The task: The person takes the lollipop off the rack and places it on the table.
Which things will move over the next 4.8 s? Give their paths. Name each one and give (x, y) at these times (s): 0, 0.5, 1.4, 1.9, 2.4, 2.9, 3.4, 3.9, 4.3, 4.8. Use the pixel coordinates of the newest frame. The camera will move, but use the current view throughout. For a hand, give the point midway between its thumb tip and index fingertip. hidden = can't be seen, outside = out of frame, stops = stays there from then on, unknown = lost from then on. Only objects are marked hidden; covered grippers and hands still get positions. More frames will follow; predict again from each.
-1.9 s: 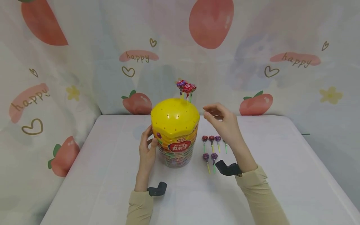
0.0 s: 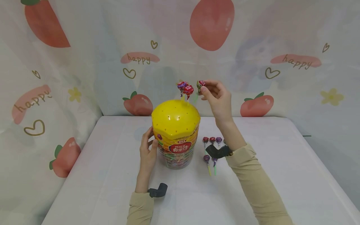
green and red lollipop: (200, 86) (211, 104) (218, 131) (217, 140) (222, 147) (222, 154) (222, 159) stops
right hand: (208, 86) (220, 102) (225, 129) (224, 137) (228, 144) (229, 152) (229, 157) (230, 157) (231, 156) (232, 149)

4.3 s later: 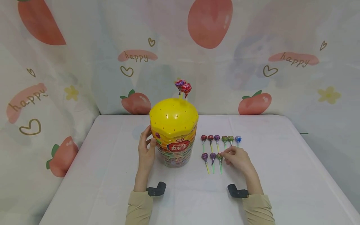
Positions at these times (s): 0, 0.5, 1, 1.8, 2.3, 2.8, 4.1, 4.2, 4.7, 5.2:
red lollipop: (187, 89) (187, 89) (187, 89) (187, 89) (187, 89) (187, 89) (198, 90) (199, 93) (210, 108) (216, 125)
right hand: (229, 154) (231, 147) (232, 140) (226, 118) (211, 102) (197, 89) (204, 90) (206, 93) (217, 107) (223, 124)

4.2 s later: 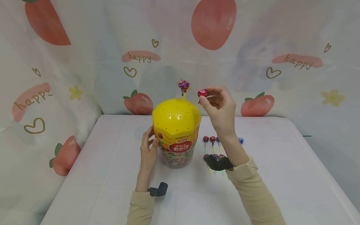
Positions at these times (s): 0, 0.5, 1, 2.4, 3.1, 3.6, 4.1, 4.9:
red lollipop: (202, 94) (214, 109) (219, 126) (230, 151) (231, 158) (231, 160) (231, 159) (234, 163)
right hand: (209, 94) (219, 108) (226, 125) (235, 149) (236, 156) (236, 157) (238, 156) (238, 146)

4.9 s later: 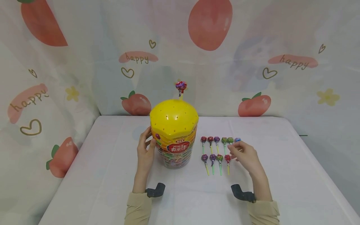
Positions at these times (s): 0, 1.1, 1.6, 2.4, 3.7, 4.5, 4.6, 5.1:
purple lollipop: (180, 86) (180, 86) (180, 86) (180, 86) (188, 82) (209, 101) (211, 106) (218, 124)
right hand: (235, 146) (223, 122) (213, 103) (189, 87) (194, 81) (215, 100) (217, 104) (224, 123)

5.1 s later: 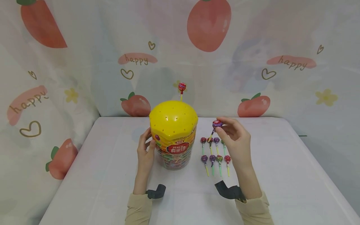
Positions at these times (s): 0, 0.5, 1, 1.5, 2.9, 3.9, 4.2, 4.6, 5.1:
purple lollipop: (217, 125) (216, 137) (218, 143) (233, 149) (234, 160) (233, 163) stops
right hand: (223, 124) (223, 136) (223, 141) (237, 146) (241, 157) (243, 149) (239, 145) (234, 139) (220, 126)

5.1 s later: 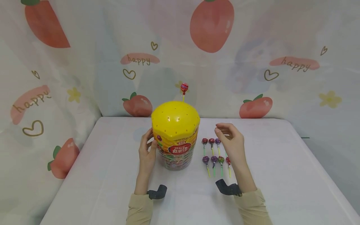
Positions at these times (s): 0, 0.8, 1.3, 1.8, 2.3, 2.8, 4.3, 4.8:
pink-red lollipop: (184, 89) (184, 89) (184, 89) (184, 88) (184, 87) (187, 81) (221, 110) (227, 131)
right hand: (222, 127) (211, 99) (198, 88) (191, 87) (190, 86) (192, 81) (227, 109) (233, 129)

